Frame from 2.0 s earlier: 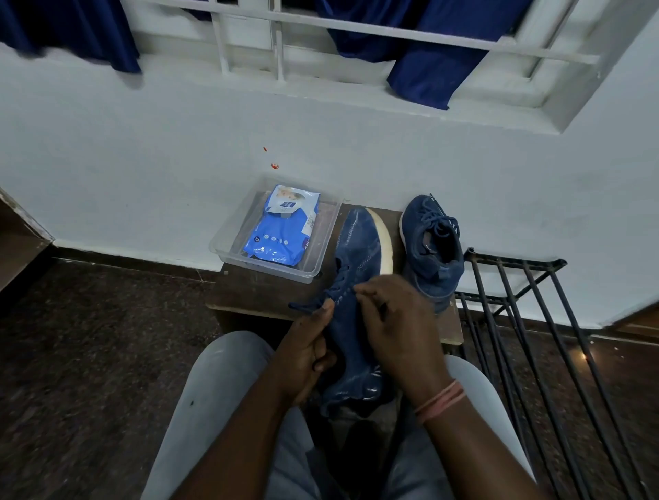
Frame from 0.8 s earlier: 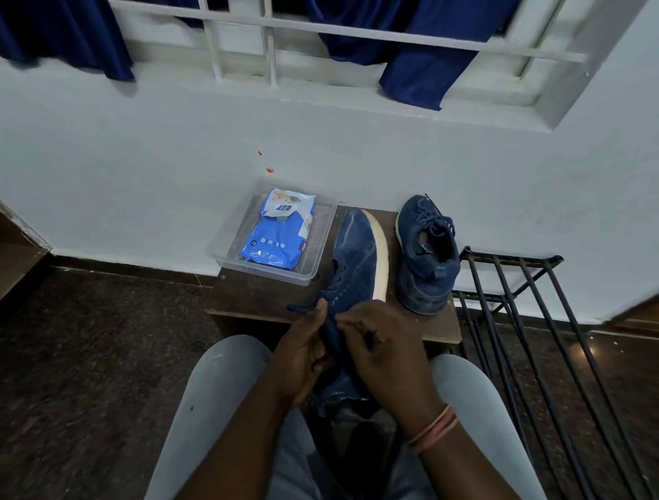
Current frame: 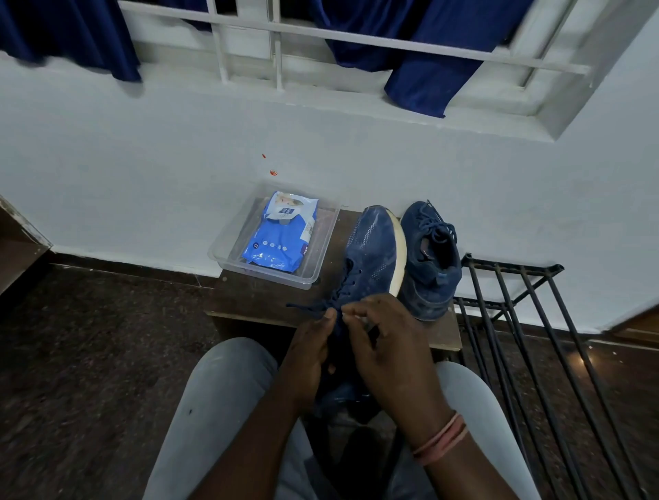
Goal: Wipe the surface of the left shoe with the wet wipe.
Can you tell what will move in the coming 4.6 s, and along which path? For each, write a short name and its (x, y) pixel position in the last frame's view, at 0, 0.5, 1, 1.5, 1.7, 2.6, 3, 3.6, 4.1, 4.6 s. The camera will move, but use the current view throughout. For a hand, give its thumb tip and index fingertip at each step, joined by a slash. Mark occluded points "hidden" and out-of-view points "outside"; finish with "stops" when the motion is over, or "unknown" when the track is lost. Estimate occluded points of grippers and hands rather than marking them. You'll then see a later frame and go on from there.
navy blue sneaker: (360, 304) (360, 307) (360, 306) (355, 298) (358, 309) (366, 312) (363, 313) (359, 313) (353, 309) (361, 322)
crumpled white wet wipe: (348, 313) (376, 300) (365, 279) (347, 309) (367, 283) (368, 276) (359, 277) (350, 291) (351, 300) (388, 308)
left hand: (343, 308)/(350, 340) (347, 308)/(366, 316) (342, 314)/(365, 306) (338, 314)/(357, 317) (342, 316)/(353, 315) (348, 319)/(353, 325) (344, 319)/(349, 322) (348, 313)/(358, 312) (330, 311)/(353, 307) (348, 293)/(361, 313)
right hand: (354, 317)/(347, 317) (380, 304)/(374, 301) (374, 286)/(365, 285) (352, 312)/(343, 308) (367, 284)/(363, 283) (377, 280)/(371, 280) (366, 284)/(356, 284) (362, 295)/(351, 293) (358, 299)/(351, 299) (385, 309)/(383, 298)

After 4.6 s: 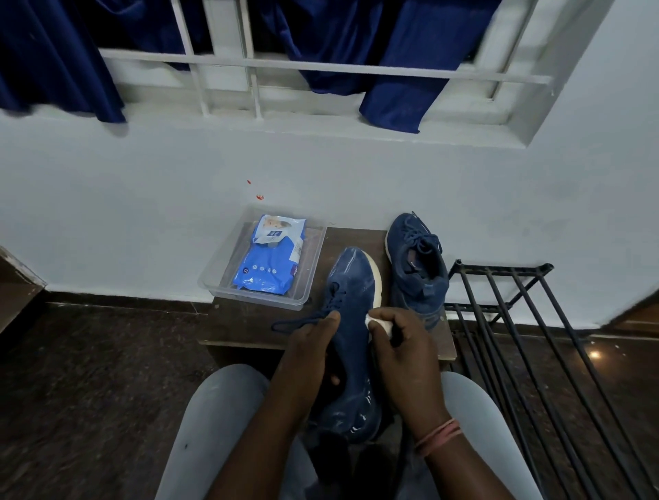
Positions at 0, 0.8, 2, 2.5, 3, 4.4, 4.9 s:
navy blue sneaker: (350, 340) (350, 354) (340, 359) stops
crumpled white wet wipe: (377, 324) (364, 330) (359, 330) (362, 330) (362, 333) (352, 304) (363, 279)
left hand: (336, 313)/(350, 332) (359, 293)/(326, 295) (346, 300)/(330, 321) (344, 302)/(329, 320) (343, 300)/(331, 319) (332, 294)/(323, 316) (336, 301)/(323, 317)
right hand: (374, 325)/(371, 314) (367, 339)/(355, 327) (366, 338)/(358, 341) (361, 326)/(360, 339) (366, 335)/(354, 340) (352, 305)/(349, 317) (365, 278)/(363, 286)

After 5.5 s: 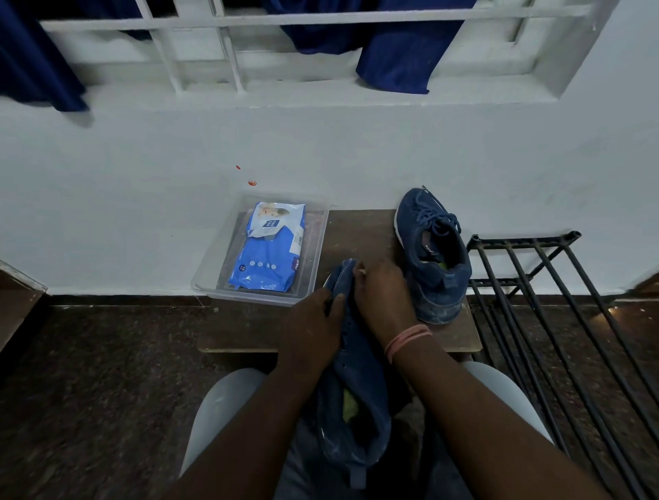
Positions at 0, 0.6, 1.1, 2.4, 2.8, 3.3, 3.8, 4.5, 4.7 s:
navy blue sneaker: (354, 363) (354, 361) (357, 363) (358, 361) (356, 363) (358, 360) (356, 365) (372, 358) (362, 357)
crumpled white wet wipe: (360, 271) (352, 274) (358, 263) (357, 267) (369, 310) (387, 349) (391, 359) (372, 313) (366, 299)
left hand: (341, 293)/(333, 315) (341, 291)/(334, 313) (342, 292)/(335, 312) (341, 290)/(335, 309) (341, 290)/(334, 310) (340, 287)/(332, 310) (332, 287)/(334, 312) (319, 326)/(361, 329) (311, 335)/(353, 325)
right hand: (361, 272)/(360, 283) (354, 273)/(351, 282) (361, 259)/(362, 274) (358, 263)/(358, 278) (372, 314)/(365, 317) (380, 349)/(376, 350) (370, 358)/(374, 343) (427, 350)/(406, 334) (414, 356)/(398, 336)

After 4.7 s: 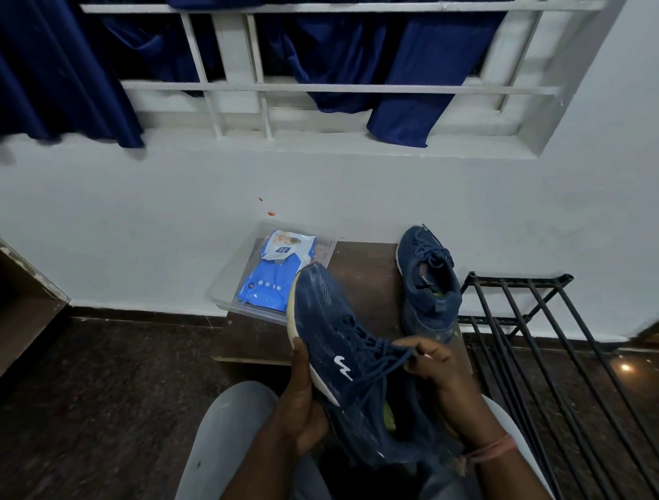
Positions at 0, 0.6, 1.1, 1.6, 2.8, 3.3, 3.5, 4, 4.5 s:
navy blue sneaker: (358, 366) (359, 382) (359, 383) (362, 389) (361, 395) (364, 393) (360, 394) (352, 354) (327, 310)
crumpled white wet wipe: (364, 313) (350, 273) (348, 278) (343, 288) (329, 335) (362, 299) (338, 328) (397, 348) (382, 301)
left hand: (315, 340)/(353, 340) (321, 348)/(364, 351) (326, 346)/(358, 353) (350, 356)/(373, 358) (332, 352)/(370, 358) (334, 350)/(372, 359) (329, 346)/(368, 355) (317, 330)/(361, 335) (305, 317)/(315, 297)
right hand: (404, 369)/(391, 350) (350, 271)/(347, 263) (353, 279)/(349, 286) (351, 294)/(344, 294) (337, 338)/(330, 340) (369, 302)/(363, 304) (345, 329)/(338, 332) (398, 347)/(393, 353) (389, 297)/(377, 299)

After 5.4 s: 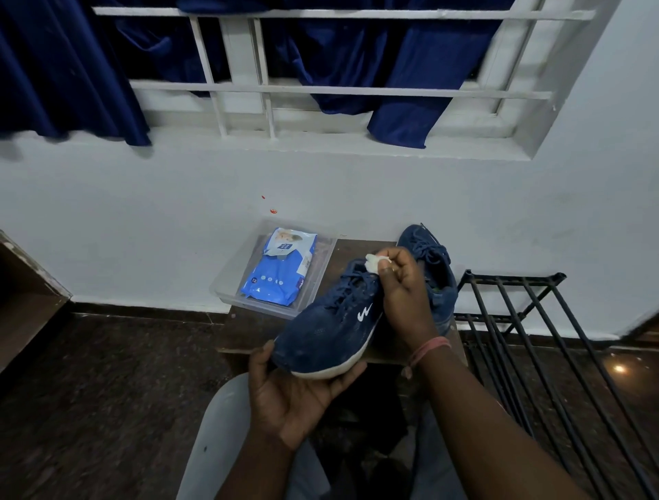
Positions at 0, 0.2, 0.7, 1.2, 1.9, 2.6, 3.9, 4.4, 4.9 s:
navy blue sneaker: (338, 322) (343, 324) (348, 315) (350, 316) (353, 311) (356, 307) stops
crumpled white wet wipe: (378, 263) (382, 289) (326, 343) (316, 358) (321, 358) (335, 328) (336, 370) (333, 334) (343, 326)
left hand: (281, 339)/(322, 319) (300, 335)/(336, 321) (316, 348)/(334, 333) (319, 360)/(333, 343) (314, 352)/(339, 344) (323, 338)/(348, 332) (316, 336)/(350, 332) (325, 348)/(350, 336) (332, 354)/(356, 337)
right hand: (382, 263)/(375, 261) (389, 295)/(383, 295) (332, 355)/(327, 343) (319, 367)/(313, 367) (326, 361)/(322, 357) (343, 336)/(338, 330) (327, 371)/(325, 365) (338, 344)/(333, 339) (351, 335)/(343, 325)

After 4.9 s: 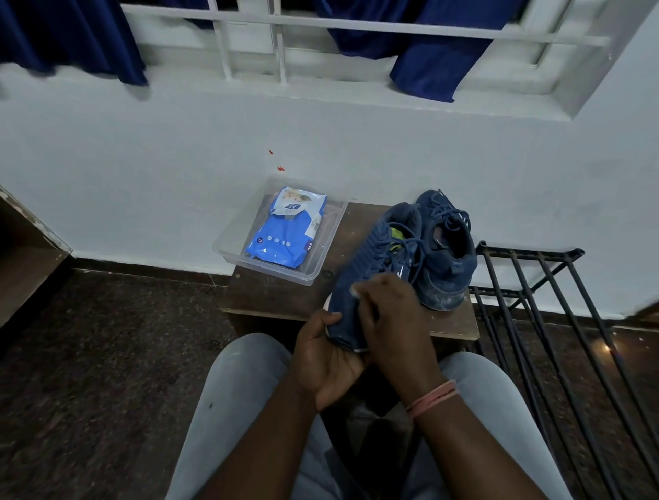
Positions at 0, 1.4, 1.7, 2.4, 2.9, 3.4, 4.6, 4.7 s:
crumpled white wet wipe: (355, 291) (358, 319) (356, 329) (360, 333) (368, 330) (397, 312) (383, 317) (375, 325)
left hand: (342, 319)/(369, 302) (358, 320)/(368, 309) (341, 319)/(367, 311) (339, 319)/(363, 307) (340, 320)/(363, 303) (358, 308)/(341, 304) (363, 307)/(360, 323) (359, 306)/(360, 320)
right hand: (363, 300)/(356, 290) (354, 323)/(347, 312) (350, 329)/(344, 335) (357, 337)/(352, 344) (358, 334)/(355, 343) (397, 306)/(390, 308) (378, 314)/(377, 319) (366, 321)/(363, 329)

